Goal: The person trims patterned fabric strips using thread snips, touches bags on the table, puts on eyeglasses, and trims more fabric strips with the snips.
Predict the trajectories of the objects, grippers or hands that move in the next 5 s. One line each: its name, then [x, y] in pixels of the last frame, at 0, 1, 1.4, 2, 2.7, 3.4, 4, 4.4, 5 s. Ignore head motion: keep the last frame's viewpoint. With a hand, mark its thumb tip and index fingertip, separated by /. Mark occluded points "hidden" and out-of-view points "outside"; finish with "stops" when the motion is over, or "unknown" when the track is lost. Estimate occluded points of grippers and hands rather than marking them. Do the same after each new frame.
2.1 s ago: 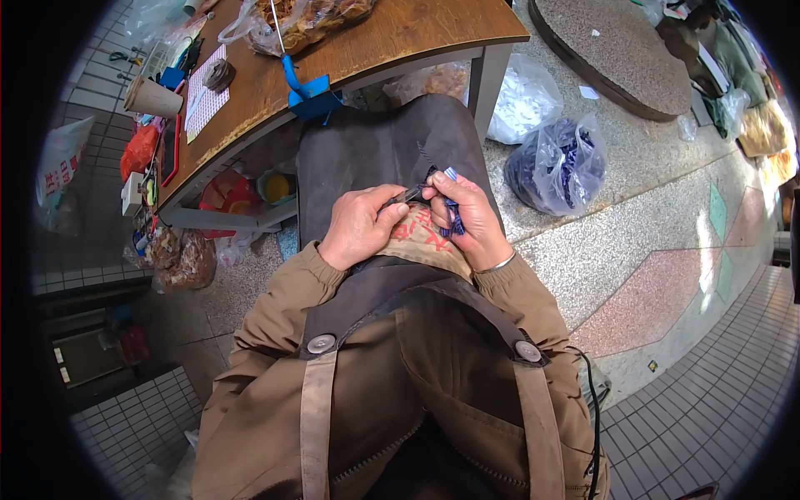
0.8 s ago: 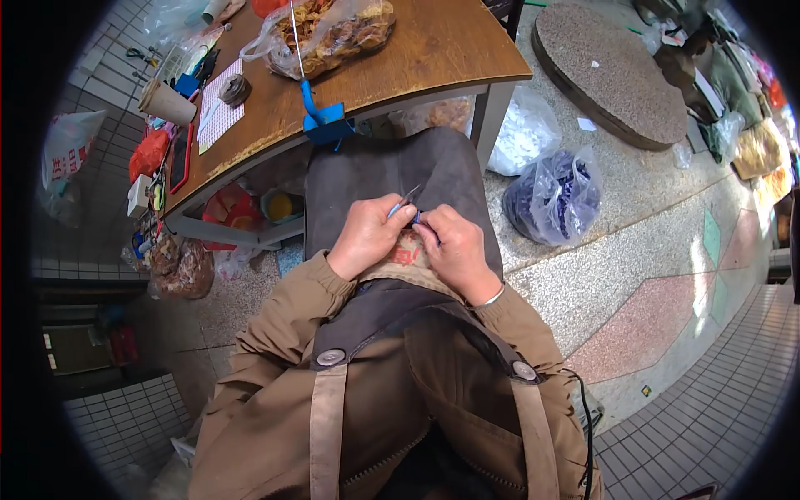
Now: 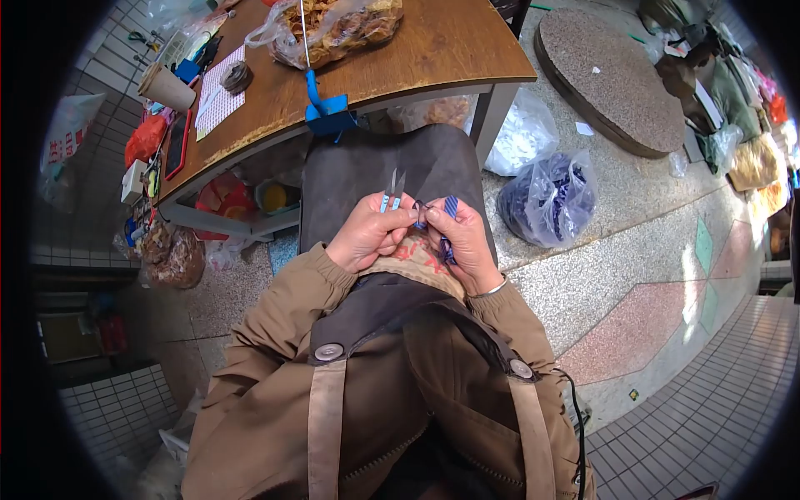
light blue thread snips: [392, 196] [400, 200] [381, 183] [420, 214] [424, 215] [419, 216] [422, 218] [423, 221] [420, 208]
small blue striped fabric tie: [421, 219] [423, 227] [432, 216] [450, 202] [446, 204] [446, 204] [444, 205] [441, 210] [441, 217]
bunch of blue striped fabric ties: [449, 227] [443, 225] [456, 237] [471, 221] [470, 215] [471, 215] [469, 214] [465, 216] [462, 214]
left hand: [414, 214]/[413, 214] [416, 210]/[410, 213] [401, 189]/[402, 201] [417, 220]/[413, 215] [419, 223]/[415, 213] [417, 225]/[415, 216] [418, 224]/[416, 213] [417, 227]/[416, 218] [419, 218]/[417, 203]
right hand: [431, 216]/[428, 215] [421, 225]/[422, 225] [442, 214]/[442, 215] [461, 202]/[462, 198] [451, 211]/[453, 205] [453, 209]/[455, 203] [451, 209]/[452, 206] [445, 213]/[446, 209] [444, 211]/[445, 211]

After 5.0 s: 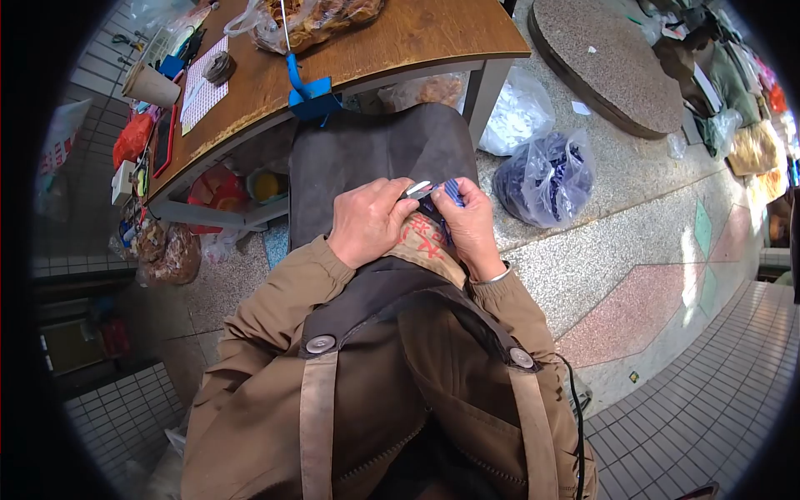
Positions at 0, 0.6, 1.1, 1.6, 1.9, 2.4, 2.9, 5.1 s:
light blue thread snips: [410, 192] [411, 196] [412, 197] [398, 194] [397, 200] [390, 196] [387, 184] [410, 191]
small blue striped fabric tie: [432, 200] [439, 200] [438, 201] [425, 196] [419, 198] [418, 199] [409, 198] [423, 194]
bunch of blue striped fabric ties: [454, 196] [451, 211] [450, 212] [445, 221] [439, 225] [439, 209] [431, 208] [446, 224]
left hand: [409, 202]/[407, 187] [407, 205]/[406, 191] [403, 204]/[403, 192] [417, 203]/[419, 197] [420, 214]/[414, 208] [416, 217]/[407, 208] [400, 207]/[399, 198] [407, 200]/[406, 188]
right hand: [435, 194]/[436, 194] [431, 204]/[436, 206] [432, 204]/[436, 205] [433, 197]/[432, 197] [428, 198]/[427, 198] [418, 206]/[419, 204] [418, 209]/[421, 207] [431, 200]/[425, 206]

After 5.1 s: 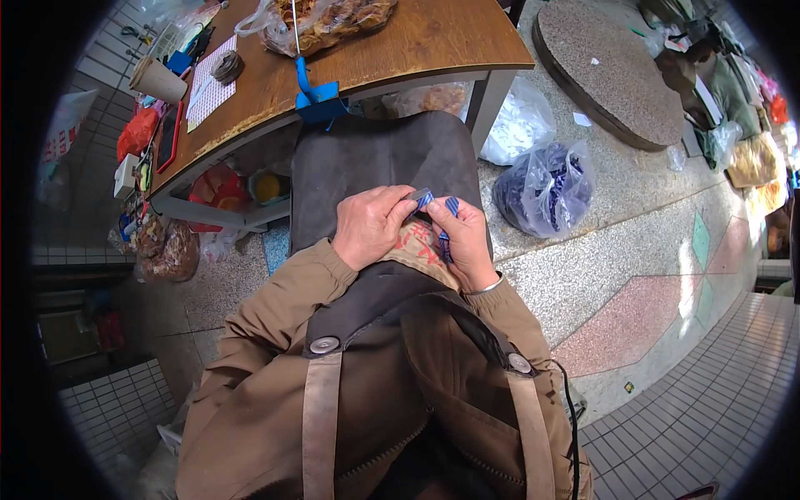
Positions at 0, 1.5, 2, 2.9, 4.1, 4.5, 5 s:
light blue thread snips: [412, 196] [417, 201] [422, 210] [410, 196] [416, 192] [422, 200] [421, 198]
small blue striped fabric tie: [425, 200] [405, 19] stops
left hand: [408, 205]/[408, 193] [437, 212]/[435, 210] [433, 218]/[431, 216] [416, 203]/[419, 191] [411, 202]/[416, 194] [416, 209]/[420, 198] [413, 209]/[417, 198]
right hand: [433, 206]/[427, 212] [456, 177]/[441, 179] [463, 176]/[445, 184] [436, 203]/[436, 204] [450, 198]/[446, 198] [463, 186]/[454, 190] [460, 186]/[453, 192]

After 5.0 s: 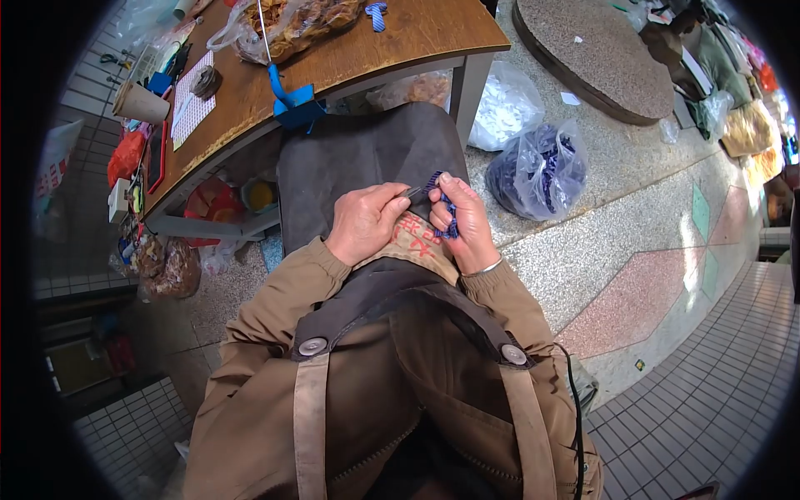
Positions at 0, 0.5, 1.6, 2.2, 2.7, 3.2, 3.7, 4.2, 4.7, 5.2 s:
light blue thread snips: [409, 194] [407, 198] [418, 192] [390, 186] [393, 195] [396, 190] [399, 187] [400, 187] [400, 188] [375, 157]
small blue striped fabric tie: [435, 181] [431, 183] [415, 213] [419, 190] [408, 198] [409, 190] [412, 188] [414, 189] [411, 190] [402, 151]
bunch of blue striped fabric ties: [451, 225] [447, 227] [447, 242] [442, 233] [430, 209] [436, 224] [442, 239] [443, 241] [443, 236] [443, 232]
left hand: [402, 206]/[405, 194] [404, 209]/[406, 201] [412, 196]/[419, 191] [407, 204]/[407, 202] [390, 200]/[395, 187] [396, 198]/[401, 186] [399, 195]/[395, 184] [398, 195]/[397, 186] [397, 196]/[397, 188] [388, 159]/[385, 163]
right hand: [448, 178]/[441, 184] [445, 180]/[440, 187] [421, 205]/[412, 210] [429, 194]/[422, 190] [410, 202]/[411, 197] [423, 192]/[419, 191] [424, 194]/[418, 195] [423, 195]/[418, 197] [420, 193]/[416, 195] [432, 185]/[421, 185]

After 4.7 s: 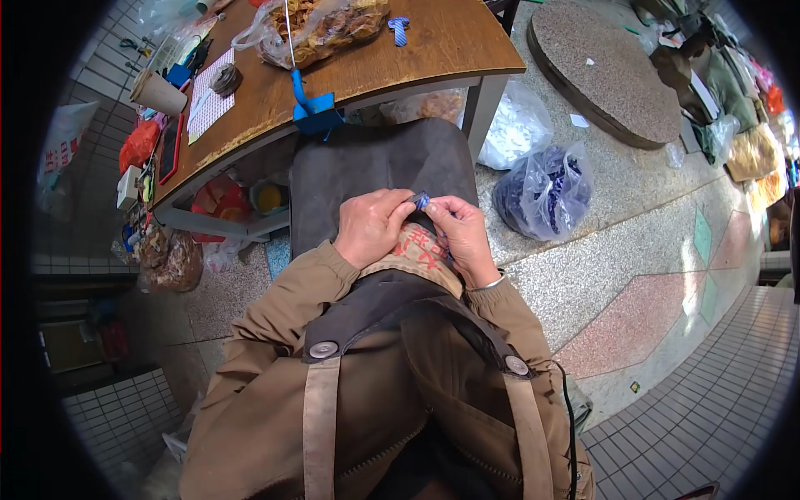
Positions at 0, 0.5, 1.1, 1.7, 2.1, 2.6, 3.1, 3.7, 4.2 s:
light blue thread snips: [411, 199] [389, 166] [392, 160] [403, 195] [401, 201] [384, 186] [368, 182] [383, 191] [402, 214]
small blue striped fabric tie: [422, 201] [416, 163] [377, 50] stops
small blue striped fabric tie: hidden hidden hidden [432, 215] [429, 220] [425, 199] [410, 190] [422, 215] [437, 229]
bunch of blue striped fabric ties: [449, 249] [449, 245] [447, 225] [446, 238] [447, 243] [439, 255] [439, 260] [460, 258] [451, 248]
left hand: [407, 206]/[408, 198] [401, 169]/[398, 173] [411, 165]/[416, 161] [417, 208]/[414, 209] [413, 210]/[408, 213] [403, 200]/[400, 197] [388, 194]/[386, 188] [395, 210]/[397, 204] [413, 238]/[415, 229]
right hand: [430, 204]/[426, 206] [442, 197]/[432, 197] [455, 187]/[434, 189] [437, 199]/[425, 193] [435, 205]/[421, 201] [428, 212]/[410, 219] [425, 230]/[406, 223] [451, 216]/[441, 204] [455, 199]/[450, 199]

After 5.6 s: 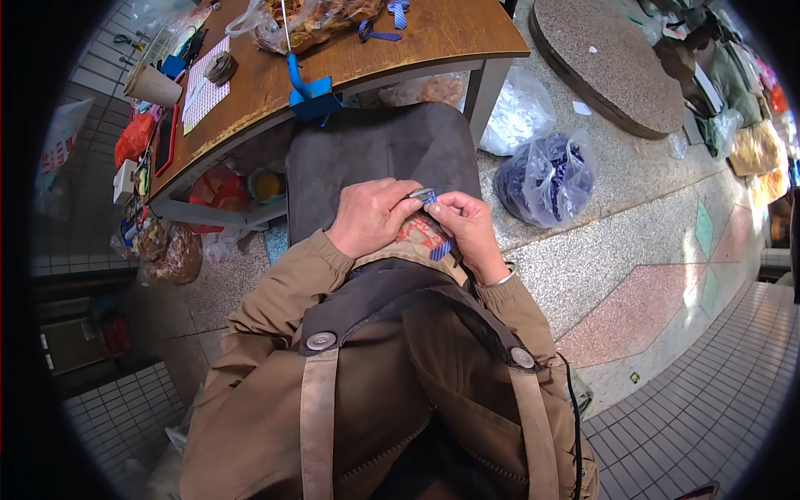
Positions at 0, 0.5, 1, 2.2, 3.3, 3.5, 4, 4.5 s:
small blue striped fabric tie: [430, 199] [429, 201] [429, 203] [450, 184] stops
right hand: [434, 209]/[430, 209] [433, 210]/[430, 211] [431, 212]/[428, 212] [459, 189]/[451, 190] [457, 188]/[448, 187] unknown

